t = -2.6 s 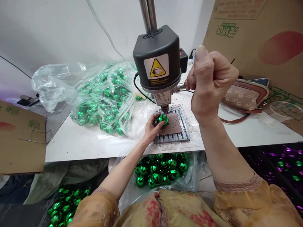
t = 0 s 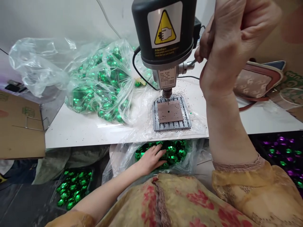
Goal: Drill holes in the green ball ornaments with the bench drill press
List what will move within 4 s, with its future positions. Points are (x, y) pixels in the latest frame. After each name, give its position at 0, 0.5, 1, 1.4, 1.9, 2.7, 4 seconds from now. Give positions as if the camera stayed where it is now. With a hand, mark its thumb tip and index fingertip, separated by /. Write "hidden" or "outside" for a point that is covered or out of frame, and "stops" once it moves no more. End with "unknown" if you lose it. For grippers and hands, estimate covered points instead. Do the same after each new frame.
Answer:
knotted clear plastic bag of green ornaments: (98, 84) (98, 84) (96, 82) (98, 84) (85, 92) (97, 101) (103, 101)
clear plastic-lined tray of green ornaments: (162, 156) (162, 156) (162, 156) (162, 156) (162, 156) (162, 156) (157, 194)
drill press lever with red knob: (234, 25) (234, 23) (232, 32) (228, 39) (225, 42) (227, 38) outside
left hand: (166, 161)/(167, 152) (136, 100)/(140, 99) (147, 78)/(142, 72) (103, 74)/(97, 70) (74, 82)/(62, 76) (131, 125)/(131, 115) outside

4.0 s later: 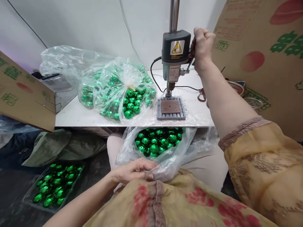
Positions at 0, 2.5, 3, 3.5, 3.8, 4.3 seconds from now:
green faceted ball ornament: hidden (135, 110) (135, 110) (135, 110) (135, 110) (138, 100)
clear plastic-lined tray of green ornaments: (159, 143) (158, 143) (166, 144) (166, 141) (165, 141) (159, 133)
right hand: (188, 27)/(187, 38) (157, 143)/(155, 138) (183, 161)/(174, 158) (190, 159)/(184, 155) (186, 148)/(181, 147) (177, 126)/(172, 127)

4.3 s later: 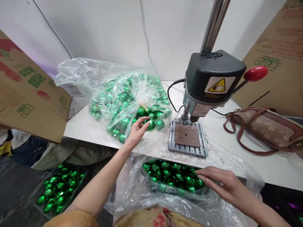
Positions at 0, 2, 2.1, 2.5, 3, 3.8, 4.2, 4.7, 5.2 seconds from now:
green faceted ball ornament: (150, 124) (185, 127) (186, 128) (187, 130) (188, 131) (188, 131) (188, 132) (188, 131) (184, 145)
clear plastic-lined tray of green ornaments: (173, 176) (180, 173) stops
drill press lever with red knob: (256, 74) (258, 69) (258, 70) (259, 70) (263, 78) (256, 119) (251, 124) (243, 132) (269, 90)
left hand: (150, 123)/(151, 119) (188, 131)/(185, 122) (189, 132)/(186, 122) (190, 136)/(187, 125) (191, 137)/(188, 125) (190, 137)/(187, 125) (191, 137)/(187, 125) (191, 138)/(187, 125) (188, 152)/(184, 141)
right hand: (200, 178)/(193, 174) (263, 32)/(253, 64) (261, 32)/(252, 64) (253, 41)/(252, 67) (273, 41)/(259, 83) (254, 103)/(245, 127) (242, 113)/(242, 131) (230, 121)/(237, 135) (265, 63)/(250, 97)

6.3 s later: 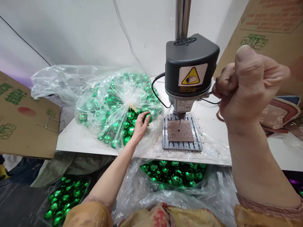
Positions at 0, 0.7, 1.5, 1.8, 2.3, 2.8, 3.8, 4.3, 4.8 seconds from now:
green faceted ball ornament: (147, 118) (167, 129) (174, 125) (176, 125) (179, 127) (180, 127) (180, 128) (179, 127) hidden
drill press lever with red knob: (251, 76) (253, 77) (255, 78) (255, 77) (255, 77) (245, 105) (236, 117) (252, 85) (251, 79)
left hand: (150, 117)/(151, 114) (166, 124)/(166, 120) (179, 127)/(174, 119) (181, 129)/(176, 119) (183, 131)/(179, 120) (183, 131)/(179, 121) (183, 132)/(179, 121) (183, 131)/(177, 121) (162, 165)/(165, 157)
right hand: (243, 48)/(231, 88) (249, 51)/(230, 90) (256, 49)/(234, 89) (258, 51)/(235, 89) (250, 50)/(234, 91) (235, 90)/(228, 116) (217, 109)/(228, 124) (233, 68)/(229, 101) (239, 55)/(229, 91)

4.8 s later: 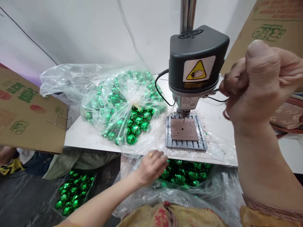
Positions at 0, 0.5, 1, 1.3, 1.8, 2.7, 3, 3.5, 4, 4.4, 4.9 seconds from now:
green faceted ball ornament: (145, 126) (146, 123) (160, 118) (175, 128) (180, 122) (184, 125) (185, 125) (185, 125) (184, 125) (183, 184) (195, 185)
green faceted ball ornament: (136, 130) (136, 130) (136, 130) (136, 130) (136, 130) (136, 130) (136, 130) (136, 130) (136, 130) (136, 130) (143, 125)
drill press lever with red knob: (265, 73) (263, 73) (267, 72) (269, 71) (268, 72) (259, 96) (251, 107) (245, 115) (266, 81) (264, 75) (264, 80)
left hand: (165, 163)/(167, 155) (149, 124)/(150, 119) (155, 117)/(154, 114) (176, 129)/(172, 122) (183, 126)/(177, 118) (188, 131)/(182, 120) (188, 131)/(182, 120) (189, 131)/(182, 120) (187, 130)/(180, 121) (182, 179)/(184, 168) (147, 127)/(145, 120)
right hand: (252, 45)/(239, 86) (253, 44)/(241, 87) (258, 44)/(237, 86) (262, 45)/(240, 87) (262, 46)/(245, 88) (251, 73)/(242, 107) (247, 89)/(238, 116) (231, 104)/(234, 123) (245, 64)/(239, 100) (254, 49)/(236, 89) (255, 52)/(240, 93)

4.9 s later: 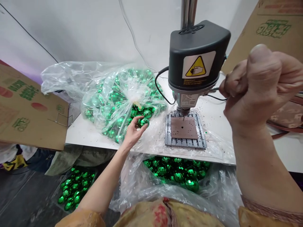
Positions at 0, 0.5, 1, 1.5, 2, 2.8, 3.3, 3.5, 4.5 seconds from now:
green faceted ball ornament: (143, 123) (173, 126) (175, 119) (180, 117) (183, 120) (186, 123) (186, 123) (185, 122) (183, 125)
drill press lever with red knob: (265, 76) (269, 74) (271, 76) (271, 76) (269, 79) (260, 95) (249, 110) (248, 111) (274, 56)
left hand: (147, 124)/(145, 118) (167, 119)/(171, 118) (174, 118)/(171, 112) (181, 118)/(177, 110) (186, 126)/(180, 114) (189, 129)/(182, 118) (188, 129)/(182, 118) (188, 129)/(182, 118) (185, 130)/(179, 120)
right hand: (256, 47)/(240, 90) (261, 49)/(241, 91) (261, 49)/(242, 91) (264, 51)/(242, 92) (261, 55)/(244, 93) (252, 75)/(238, 108) (234, 96)/(236, 118) (230, 101)/(233, 120) (253, 26)/(243, 72)

